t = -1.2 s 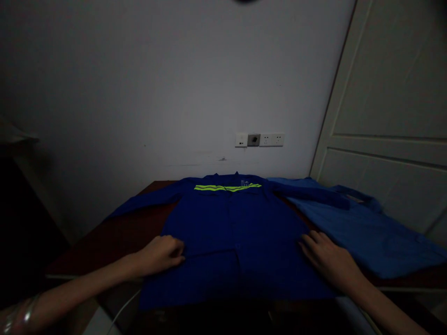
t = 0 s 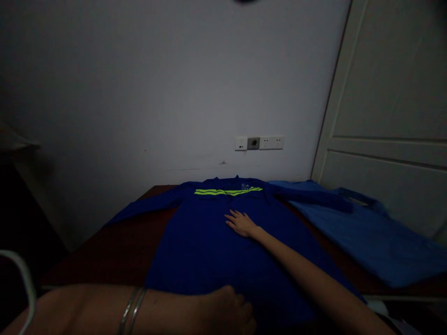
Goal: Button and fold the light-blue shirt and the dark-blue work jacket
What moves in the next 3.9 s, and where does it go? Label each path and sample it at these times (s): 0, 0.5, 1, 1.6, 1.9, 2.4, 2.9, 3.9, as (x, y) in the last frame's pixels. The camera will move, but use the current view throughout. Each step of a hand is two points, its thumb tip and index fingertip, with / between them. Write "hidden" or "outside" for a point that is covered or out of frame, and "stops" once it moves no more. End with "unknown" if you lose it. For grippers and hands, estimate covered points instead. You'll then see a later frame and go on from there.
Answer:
dark-blue work jacket: (233, 238) (230, 231) (230, 231) (230, 231) (230, 231) (230, 231) (226, 227) (226, 225)
left hand: (244, 332)/(244, 327) (222, 227)/(218, 226) (193, 213)/(194, 206) (191, 215)/(194, 207) (191, 214)/(194, 207) (199, 188)/(201, 184) (217, 177)/(217, 177) (213, 171)/(213, 172)
right hand: (226, 223)/(225, 216) (240, 205)/(238, 199) (247, 207)/(245, 202) (247, 206)/(245, 202) (248, 206)/(245, 202) (245, 177)/(243, 177) (230, 181)/(229, 180) (239, 177)/(238, 178)

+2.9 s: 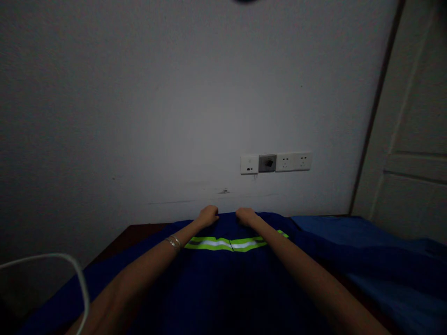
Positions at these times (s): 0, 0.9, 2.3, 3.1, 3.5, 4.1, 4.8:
dark-blue work jacket: (234, 290) (234, 289) (233, 292) (226, 290) (229, 295) (235, 311) (234, 314)
left hand: (217, 217)/(218, 215) (211, 206)/(211, 208) unknown
right hand: (237, 222)/(236, 220) (251, 217)/(249, 216) (268, 215)/(264, 213) (196, 234)/(201, 223) (195, 239)/(201, 226) outside outside

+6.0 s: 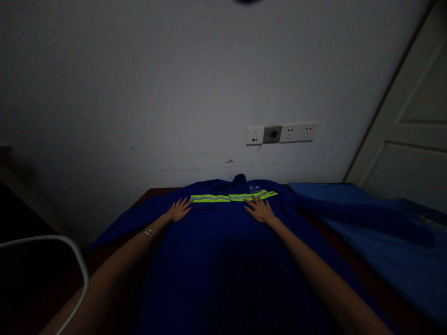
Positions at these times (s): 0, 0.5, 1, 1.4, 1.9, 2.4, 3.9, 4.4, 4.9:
dark-blue work jacket: (233, 245) (233, 245) (233, 245) (233, 245) (233, 245) (236, 248) hidden (232, 234) (232, 234)
left hand: (191, 208)/(192, 200) (188, 250)/(195, 233) (179, 268)/(186, 246) (179, 286)/(190, 264) outside outside (298, 205)/(296, 200) (289, 212)/(293, 212) (293, 196)/(296, 198)
right hand: (245, 207)/(245, 199) (287, 264)/(283, 242) (312, 295)/(306, 264) outside/(331, 305) outside outside unknown

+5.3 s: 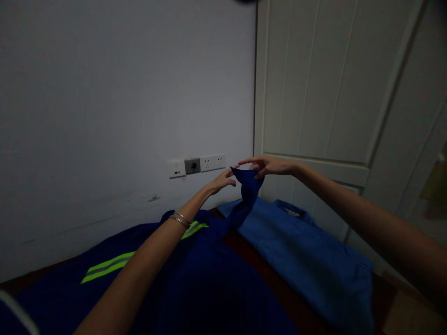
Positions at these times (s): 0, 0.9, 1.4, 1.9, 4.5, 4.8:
dark-blue work jacket: (175, 290) (168, 305) (170, 297) (168, 292) (165, 287) (162, 293)
left hand: (237, 184)/(244, 169) (246, 157)/(244, 160) (235, 184)/(237, 188) (223, 272)/(218, 245) (209, 233)/(207, 221) (185, 260)/(187, 244)
right hand: (257, 180)/(238, 165) (252, 151)/(252, 154) (269, 163)/(267, 162) (281, 165)/(280, 167) (282, 175)/(282, 178) (269, 176)/(268, 178)

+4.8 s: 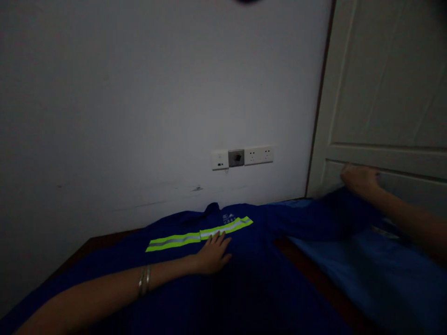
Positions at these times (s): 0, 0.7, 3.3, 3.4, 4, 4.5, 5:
dark-blue work jacket: (208, 283) (203, 299) (215, 333) (214, 332) (213, 317) (210, 294) (210, 294)
left hand: (229, 256)/(230, 239) (127, 292)/(137, 270) unknown
right hand: (344, 173)/(341, 176) (270, 260)/(265, 244) unknown

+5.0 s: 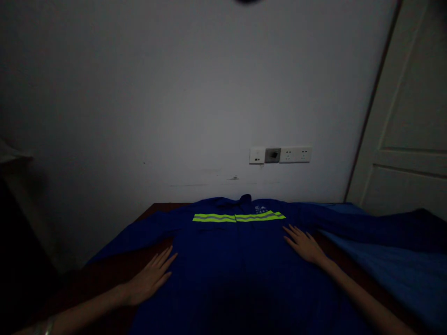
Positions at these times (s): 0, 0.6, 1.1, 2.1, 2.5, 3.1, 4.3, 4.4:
left hand: (168, 275)/(177, 256) (166, 281)/(175, 257) (193, 236)/(196, 231) (224, 204)/(226, 203) (225, 202)/(224, 200) (225, 198)/(225, 199) (228, 192)/(228, 193) (227, 191)/(227, 192)

